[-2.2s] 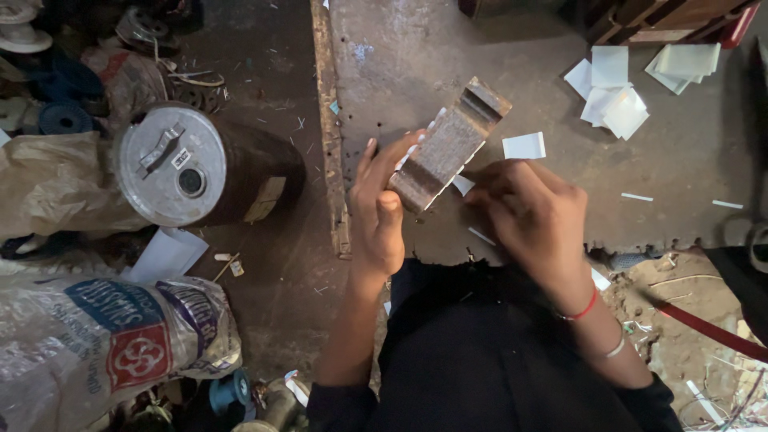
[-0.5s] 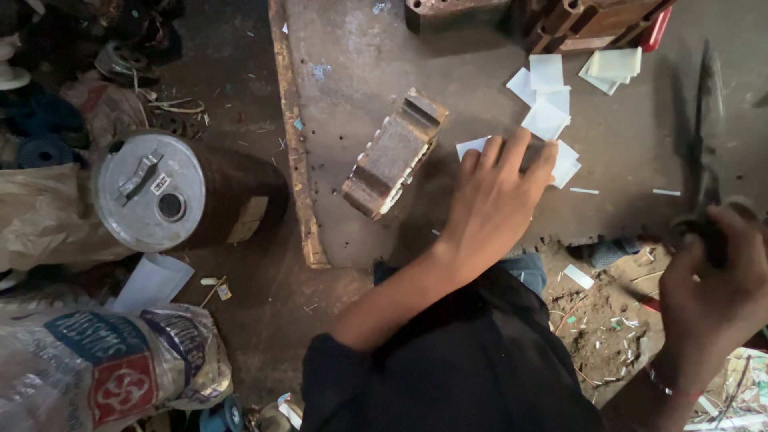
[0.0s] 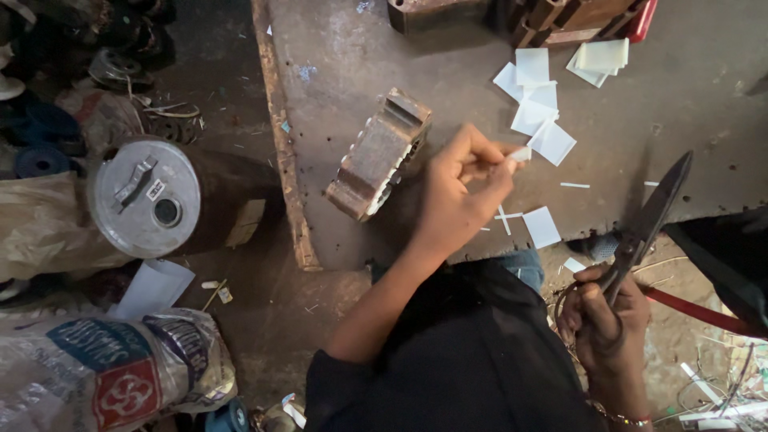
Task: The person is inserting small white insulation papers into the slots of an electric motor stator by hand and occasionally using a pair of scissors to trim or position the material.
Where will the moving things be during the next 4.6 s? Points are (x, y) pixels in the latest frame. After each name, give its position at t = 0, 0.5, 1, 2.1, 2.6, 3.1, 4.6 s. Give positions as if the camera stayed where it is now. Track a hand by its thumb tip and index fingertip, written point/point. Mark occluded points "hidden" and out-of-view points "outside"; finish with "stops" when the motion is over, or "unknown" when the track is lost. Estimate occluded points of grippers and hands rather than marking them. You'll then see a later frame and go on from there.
large dark metal scissors: (629, 252) (575, 280) (560, 283) (558, 274) (559, 278) (560, 280) (666, 242)
white insulation paper: (520, 155) (526, 168) (515, 168) (529, 181) (540, 189) (503, 169) (518, 172)
left hand: (512, 163)/(503, 162) (514, 166)/(528, 157) (505, 165)/(517, 144) (523, 185)/(533, 167) (536, 194)/(547, 177) (506, 166)/(507, 150) (511, 175)/(529, 156)
right hand: (589, 288)/(583, 276) (593, 319)/(556, 318) (569, 300)/(543, 305) (570, 329)/(545, 304) (538, 330)/(542, 302) (553, 341)/(545, 300) (611, 284)/(639, 256)

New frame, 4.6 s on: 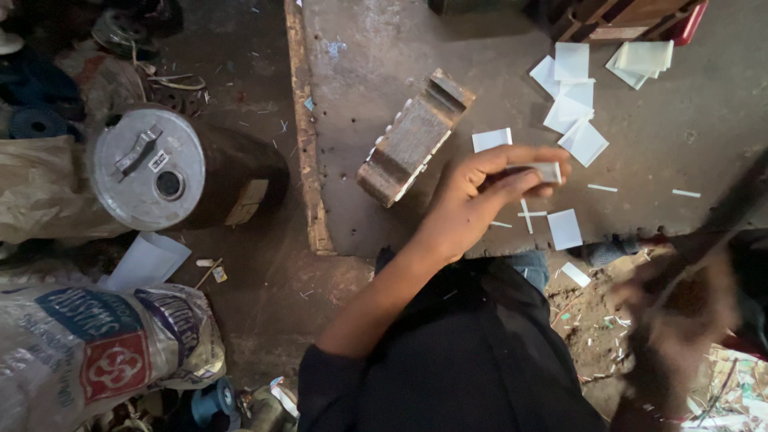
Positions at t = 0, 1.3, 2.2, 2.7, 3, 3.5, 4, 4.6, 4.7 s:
large dark metal scissors: (694, 254) (699, 200) (699, 200) (699, 200) (699, 200) (733, 206) (720, 189) (633, 262) (589, 274)
white insulation paper: (544, 173) (477, 253) (436, 166) hidden hidden hidden hidden hidden hidden
white insulation paper: (564, 229) (564, 229) (564, 229) (564, 229) (564, 229) (564, 229) (563, 229) (518, 177) (507, 174)
left hand: (536, 176)/(556, 157) (470, 264)/(466, 245) (336, 168)/(390, 115) (335, 172)/(392, 117) (339, 174)/(395, 118) (443, 171)/(327, 156) (568, 251)/(579, 223) (505, 181)/(491, 172) (503, 178)/(492, 163)
right hand: (626, 292)/(657, 266) (476, 267)/(477, 239) (427, 176)/(444, 159) (462, 160)/(474, 160) (457, 171)/(468, 167) (716, 224)/(713, 223) (683, 240)/(730, 221) (604, 312)/(583, 271) (594, 348)/(584, 263)

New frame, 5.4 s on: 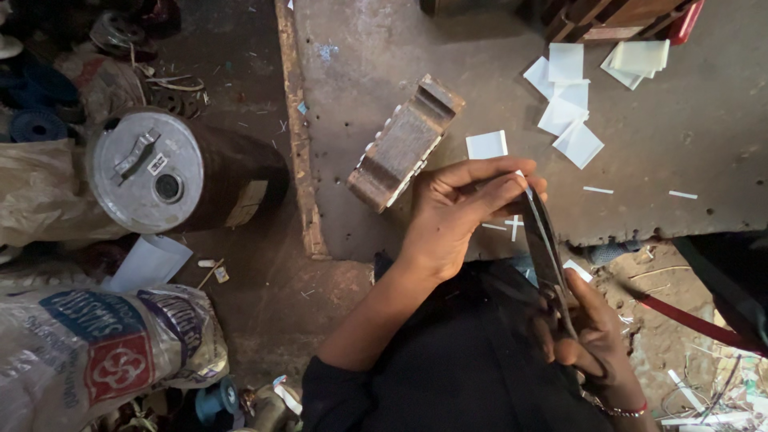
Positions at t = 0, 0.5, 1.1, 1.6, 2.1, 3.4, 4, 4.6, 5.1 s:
large dark metal scissors: (554, 278) (557, 280) (552, 270) (561, 285) (562, 279) (557, 268) (715, 182) stops
white insulation paper: (514, 182) (528, 191) (520, 185) (507, 184) (529, 188) (527, 184) (524, 235) (525, 259) (511, 270)
left hand: (512, 185)/(525, 165) (527, 195)/(542, 177) (518, 189)/(535, 173) (511, 180)/(514, 177) (523, 190)/(536, 170) (524, 189)/(536, 177) (511, 243)/(516, 248) (498, 271)/(507, 243) (508, 285)/(498, 265)
right hand: (572, 362)/(572, 273) (560, 348)/(567, 265) (544, 334)/(568, 257) (591, 293)/(560, 311) (591, 281)/(560, 294) (546, 326)/(546, 257) (638, 232)/(648, 212) (527, 261)/(533, 248) (526, 275)/(519, 266)

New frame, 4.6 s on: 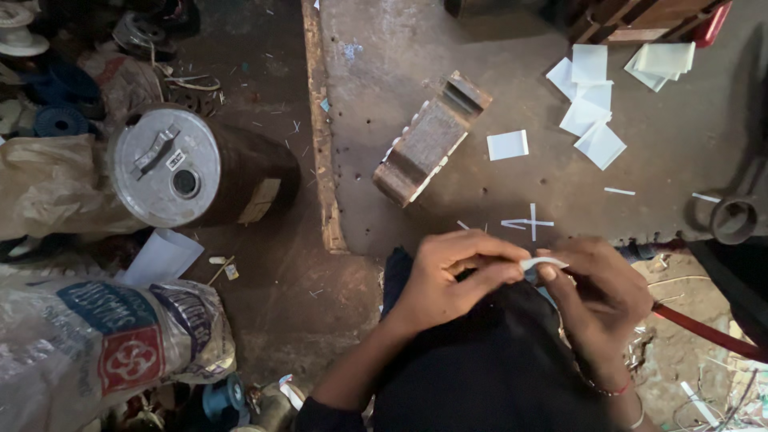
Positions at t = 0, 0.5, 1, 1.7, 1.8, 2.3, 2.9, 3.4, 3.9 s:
large dark metal scissors: (746, 192) (746, 192) (746, 192) (746, 192) (746, 192) (746, 192) (746, 192) (734, 152) (755, 204)
white insulation paper: (541, 262) (527, 273) (469, 241) (461, 193) (460, 186) (456, 156) hidden hidden hidden
left hand: (513, 273)/(523, 245) (524, 286)/(515, 266) (480, 268)/(469, 249) (429, 145)/(436, 105) (426, 142)/(434, 105) (437, 137)/(438, 103) (421, 126)/(433, 109) (329, 112)/(316, 85) (577, 151)/(630, 117)
right hand: (542, 264)/(549, 251) (541, 278)/(534, 269) (478, 253)/(483, 223) (481, 185)/(470, 157) (482, 178)/(473, 155) (461, 168)/(478, 143) (486, 140)/(495, 139) (670, 210)/(685, 205) (707, 255)/(723, 241)

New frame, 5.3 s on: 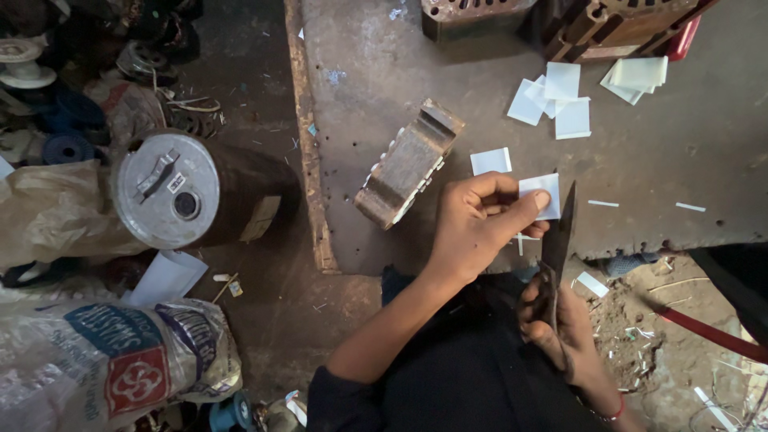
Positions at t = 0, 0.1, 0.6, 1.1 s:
right hand: (534, 333)/(526, 299) (531, 330)/(528, 298) (512, 313)/(521, 311) (507, 306)/(521, 310)

